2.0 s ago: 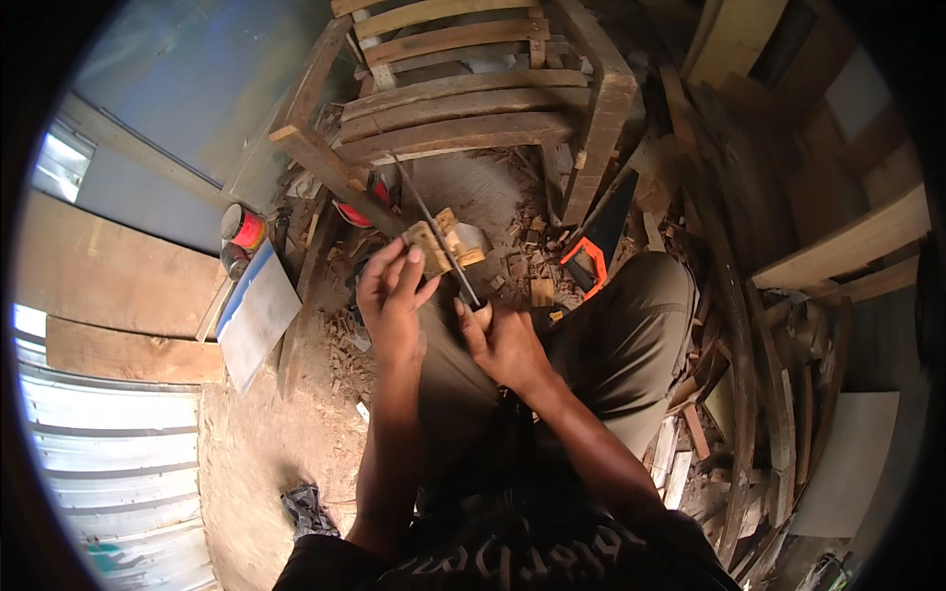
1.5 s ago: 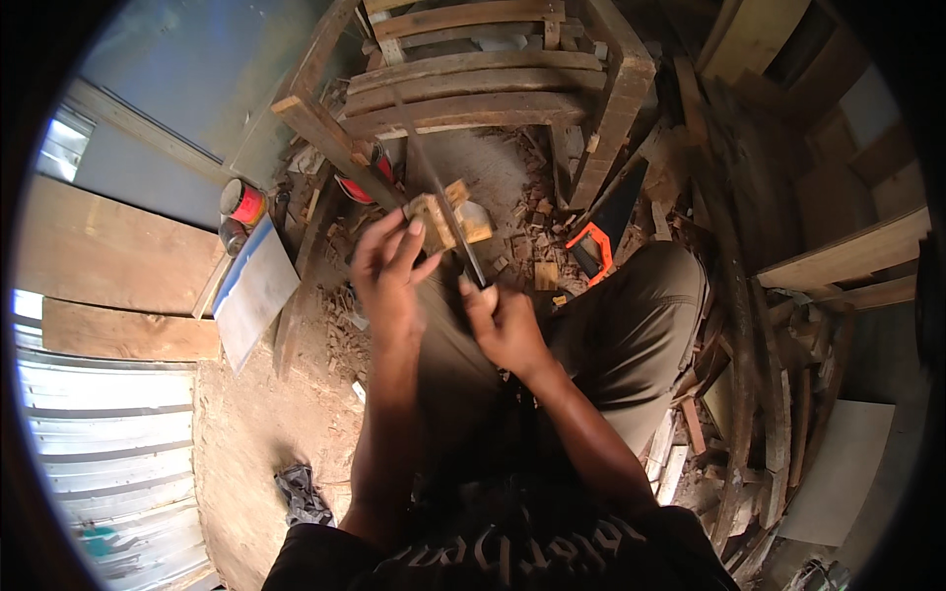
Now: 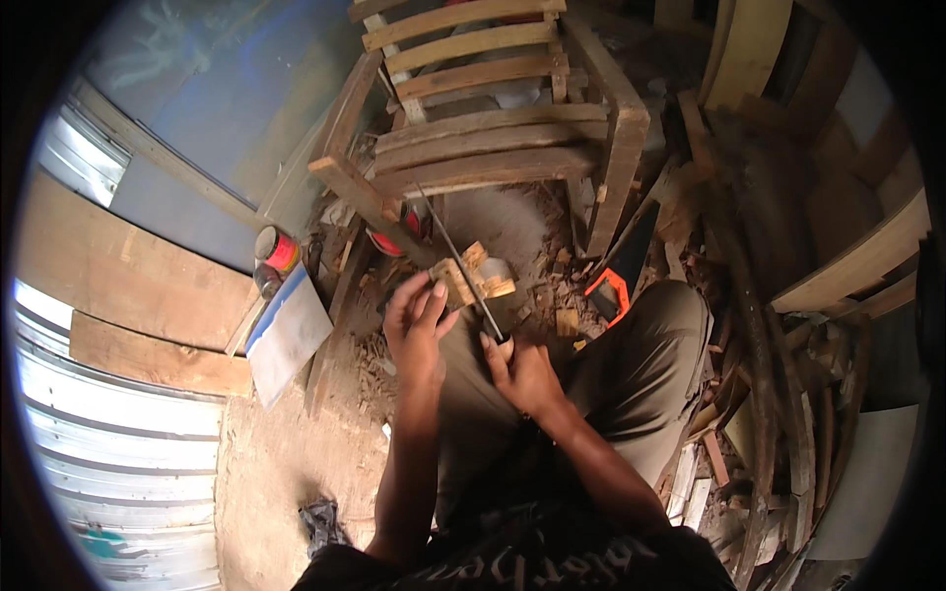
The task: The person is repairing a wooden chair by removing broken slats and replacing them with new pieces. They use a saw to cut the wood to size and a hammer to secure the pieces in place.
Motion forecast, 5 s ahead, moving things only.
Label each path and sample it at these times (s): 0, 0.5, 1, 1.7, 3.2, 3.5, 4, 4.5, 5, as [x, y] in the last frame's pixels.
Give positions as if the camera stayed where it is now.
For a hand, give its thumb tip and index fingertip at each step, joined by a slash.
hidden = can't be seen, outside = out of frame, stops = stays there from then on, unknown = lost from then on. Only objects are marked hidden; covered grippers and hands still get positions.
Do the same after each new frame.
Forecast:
long machete with wooden handle: [463, 269] [460, 274] [472, 273] [523, 260] [454, 288] [456, 281] [447, 288] [451, 281] [452, 265]
pale notched wooden post: [475, 278] [474, 286] [477, 283] [454, 237] [469, 292] stops
left hand: [439, 286]/[428, 277] [439, 300]/[425, 287] [439, 294]/[427, 281] [408, 211]/[394, 198] [454, 334]/[438, 307] [448, 325]/[433, 298] [441, 318]/[429, 294] [444, 311]/[426, 288] [445, 316]/[427, 297]
right hand: [484, 341]/[500, 344] [487, 347]/[499, 357] [490, 342]/[506, 346] [517, 329]/[530, 359] [494, 369]/[502, 361] [487, 357]/[496, 352] [477, 355]/[493, 346] [486, 354]/[501, 354] [483, 356]/[499, 340]

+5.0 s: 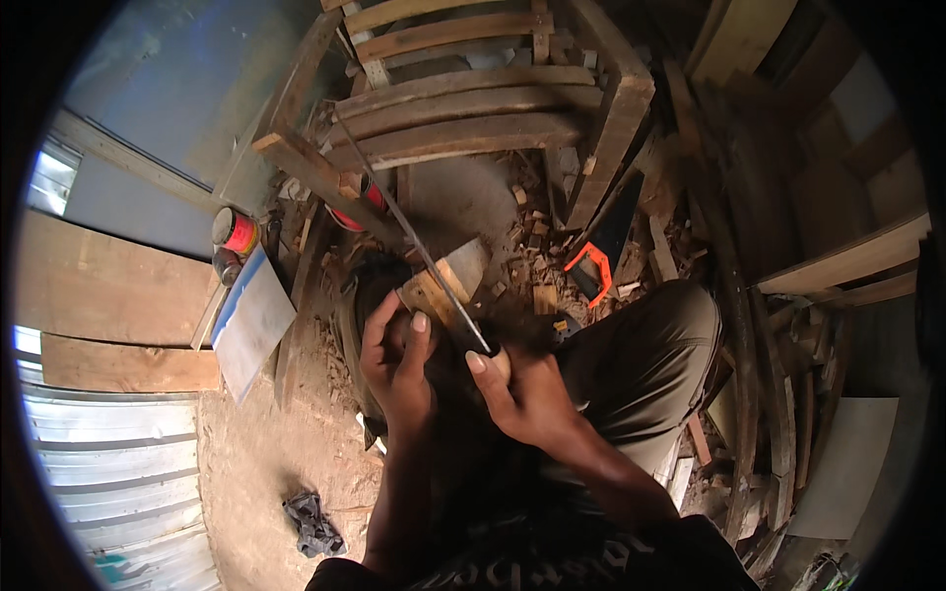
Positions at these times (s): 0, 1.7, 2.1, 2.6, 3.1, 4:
long machete with wooden handle: [426, 257] [434, 278] [452, 216] [422, 212] [430, 166] [417, 215]
pale notched wooden post: [448, 282] [441, 299] [421, 226] [417, 226] [417, 230] [423, 261]
left hand: [420, 317]/[397, 292] [405, 332]/[383, 301] [378, 213]/[365, 200] [379, 216]/[368, 199] [383, 227]/[368, 210] [374, 273]/[357, 259]
right hand: [467, 368]/[483, 344] [480, 350]/[488, 367] [471, 309]/[480, 329] [456, 293]/[468, 324] [469, 286]/[473, 325] [457, 321]/[474, 329]

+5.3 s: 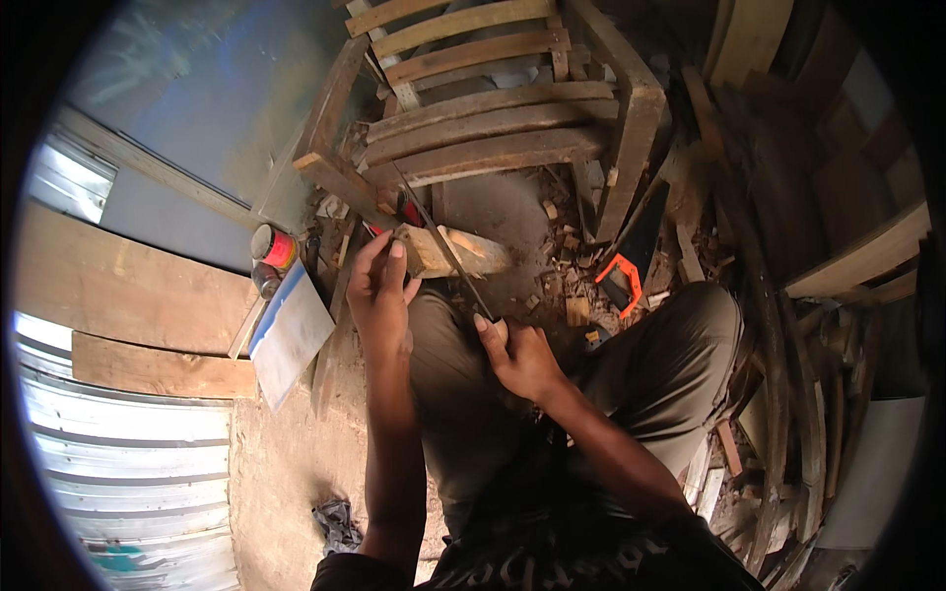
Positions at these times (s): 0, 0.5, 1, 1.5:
long machete with wooden handle: [446, 251] [526, 199] [529, 230] [530, 231]
pale notched wooden post: [451, 253] [448, 227] [441, 214] [449, 211]
left hand: [398, 244]/[392, 233] [411, 199]/[389, 170] [342, 160]/[393, 155] [351, 156]/[406, 150]
right hand: [478, 323]/[496, 343] [534, 268]/[533, 310] [537, 285]/[533, 322] [537, 283]/[533, 323]

